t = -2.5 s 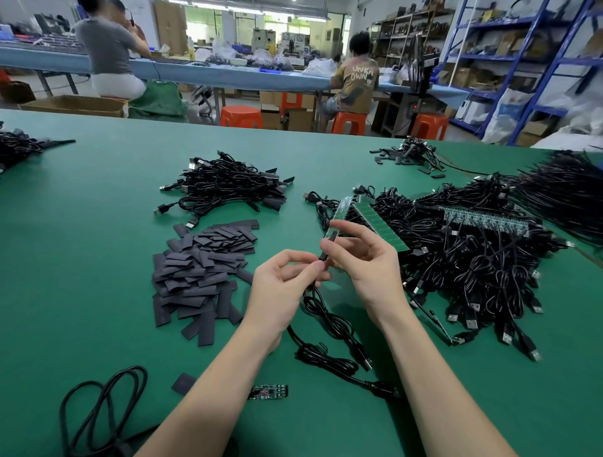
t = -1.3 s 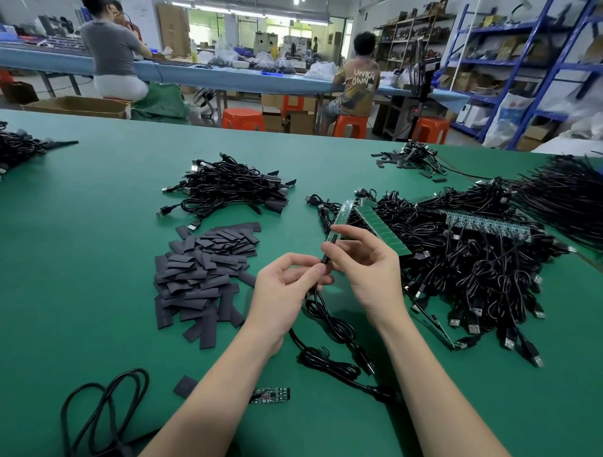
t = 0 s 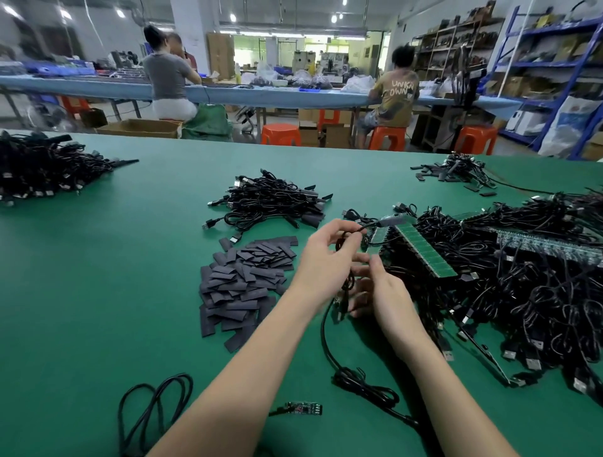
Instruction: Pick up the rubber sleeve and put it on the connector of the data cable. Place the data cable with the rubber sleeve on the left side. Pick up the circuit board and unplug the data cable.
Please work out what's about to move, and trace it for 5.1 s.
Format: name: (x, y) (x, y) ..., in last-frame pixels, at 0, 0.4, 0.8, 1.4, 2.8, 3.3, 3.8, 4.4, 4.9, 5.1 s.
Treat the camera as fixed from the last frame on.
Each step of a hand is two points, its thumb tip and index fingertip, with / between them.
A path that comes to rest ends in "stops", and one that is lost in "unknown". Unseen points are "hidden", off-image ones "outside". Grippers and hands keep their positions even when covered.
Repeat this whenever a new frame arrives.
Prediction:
black USB data cable: (347, 275) (313, 186) hidden hidden hidden hidden hidden hidden hidden hidden
dark gray rubber sleeve: (392, 221) (331, 191) hidden hidden hidden hidden hidden hidden hidden hidden
dark gray rubber sleeve: (287, 294) (287, 294) (287, 294) (287, 294) (287, 294) (281, 301) (339, 238) (388, 275) (385, 264) (386, 265)
left hand: (357, 235)/(363, 233) (319, 176)/(321, 178) (286, 222)/(284, 208) (336, 230)/(334, 231) (348, 285)/(346, 284) unknown
right hand: (373, 254)/(345, 269) (349, 268)/(337, 290) (342, 269)/(333, 285) (342, 280)/(337, 293) (357, 281)/(353, 269) (284, 296)/(291, 281) (331, 245)/(339, 249) (371, 278)/(388, 278) (377, 269)/(375, 260) (372, 269)/(376, 261)

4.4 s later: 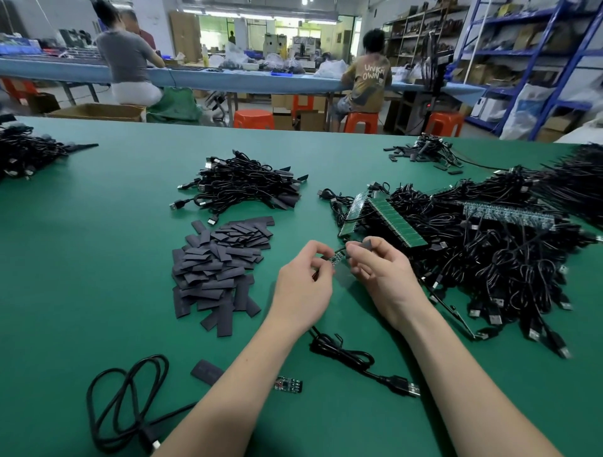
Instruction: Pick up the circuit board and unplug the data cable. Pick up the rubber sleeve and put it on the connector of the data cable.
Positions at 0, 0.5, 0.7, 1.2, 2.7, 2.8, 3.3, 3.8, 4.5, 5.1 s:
dark gray rubber sleeve: (363, 245) (360, 234) (361, 235) (356, 242) (357, 242) (356, 242) (354, 243) (355, 242) (338, 253) (333, 255)
left hand: (326, 262)/(335, 260) (337, 260)/(339, 254) (338, 260)/(341, 258) (332, 269)/(340, 260) (335, 264)/(332, 259) (335, 266)/(332, 261) (338, 268)/(337, 260) (335, 266)/(336, 260) stops
right hand: (347, 250)/(364, 249) (352, 240)/(351, 233) (348, 241)/(352, 234) (345, 248)/(347, 243) (351, 246)/(349, 242) (350, 247)/(348, 243) (348, 248)/(345, 246) (349, 246)/(346, 245) (342, 246)/(345, 232) (334, 250)/(342, 229)

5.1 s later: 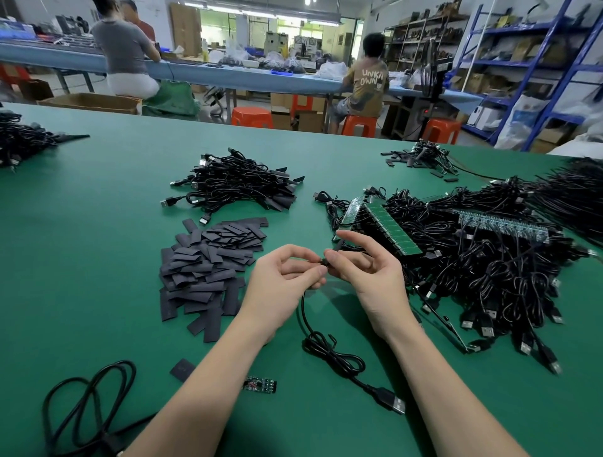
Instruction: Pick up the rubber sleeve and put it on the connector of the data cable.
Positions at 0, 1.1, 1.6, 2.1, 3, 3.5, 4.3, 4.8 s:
dark gray rubber sleeve: (327, 261) (327, 261) (327, 261) (328, 260) (337, 249) stops
right hand: (328, 256)/(337, 234) (328, 257)/(333, 236) (328, 256)/(335, 236) (331, 254)/(339, 234) (332, 257)/(328, 257) (339, 253)/(332, 250) stops

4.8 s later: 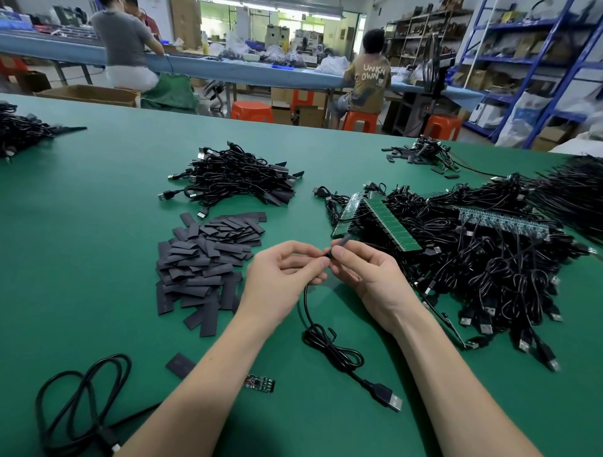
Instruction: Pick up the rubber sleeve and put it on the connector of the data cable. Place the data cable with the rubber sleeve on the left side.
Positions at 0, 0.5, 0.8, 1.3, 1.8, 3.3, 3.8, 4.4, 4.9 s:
black USB data cable: (331, 346) (330, 347) (330, 346) (318, 333) (315, 333) (315, 332) (317, 282) (262, 163) hidden
dark gray rubber sleeve: (338, 245) (338, 247) (338, 246) (343, 253) (344, 253) (333, 246) (366, 211) hidden hidden
left hand: (325, 262)/(320, 259) (327, 265)/(325, 262) (328, 264)/(327, 262) (321, 260)/(319, 253) (321, 262)/(322, 257) (320, 258)/(319, 255) (317, 233)/(330, 241) (277, 147)/(275, 150) (262, 196)/(252, 192)
right hand: (336, 253)/(330, 246) (334, 251)/(327, 253) (333, 254)/(327, 256) (337, 259)/(339, 245) (337, 260)/(333, 251) (338, 243)/(339, 225) (369, 225)/(372, 213) (331, 249)/(327, 241) (328, 251)/(322, 248)

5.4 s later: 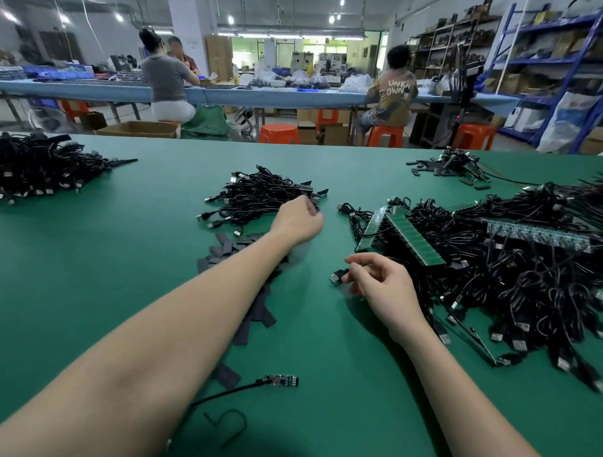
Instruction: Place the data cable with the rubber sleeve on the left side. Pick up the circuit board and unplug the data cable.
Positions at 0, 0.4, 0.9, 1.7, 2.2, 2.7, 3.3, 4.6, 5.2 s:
green circuit board strip with attached cables: (415, 238) (415, 238) (407, 239) (414, 223) (450, 174) (404, 194) (402, 213) (346, 253) (324, 258)
left hand: (318, 212)/(314, 214) (344, 255)/(345, 276) (353, 259)/(347, 282) (360, 264)/(354, 286) (361, 264)/(355, 286) (355, 261)/(354, 284) (328, 207)/(344, 236) (341, 241)/(340, 249) (364, 217)/(344, 250)
right hand: (352, 267)/(346, 264) (352, 268)/(347, 263) (412, 262)/(415, 244) (422, 242)/(423, 228) (472, 184)/(467, 170) (439, 189)/(426, 187) (431, 206)/(414, 218) (376, 250)/(373, 253) (361, 253)/(358, 254)

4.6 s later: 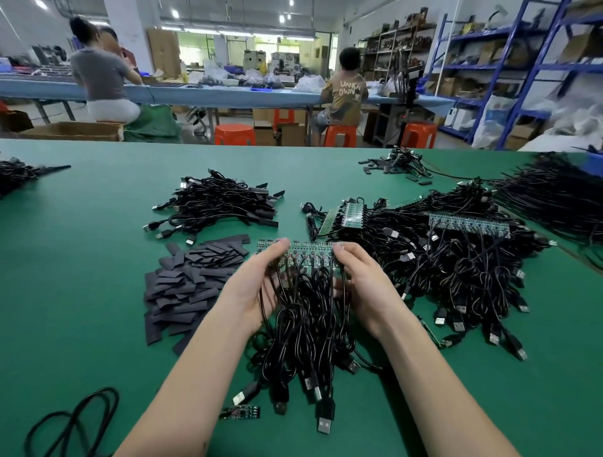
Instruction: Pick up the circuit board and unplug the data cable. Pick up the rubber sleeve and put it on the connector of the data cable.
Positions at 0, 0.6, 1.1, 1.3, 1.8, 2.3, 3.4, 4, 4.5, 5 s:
green circuit board strip with attached cables: (301, 254) (278, 262) (272, 271) (272, 271) (274, 299) (304, 320) stops
black USB data cable: hidden (335, 316) (333, 322) (334, 323) (355, 304) (339, 298) hidden hidden (331, 310) (333, 314)
dark gray rubber sleeve: hidden hidden hidden hidden hidden hidden hidden (220, 266) (311, 207) (339, 235)
left hand: (295, 243)/(297, 251) (314, 219)/(297, 253) (306, 229)/(297, 260) (306, 230)/(294, 262) (316, 251)/(296, 285) (322, 264)/(322, 263) unknown
right hand: (330, 249)/(327, 252) (313, 255)/(311, 255) (309, 265)/(301, 260) (308, 268)/(303, 262) (341, 231)/(338, 238) (319, 248)/(324, 242) (227, 267)/(219, 261) (225, 269)/(216, 264) (309, 221)/(309, 212) (336, 245)/(332, 232)

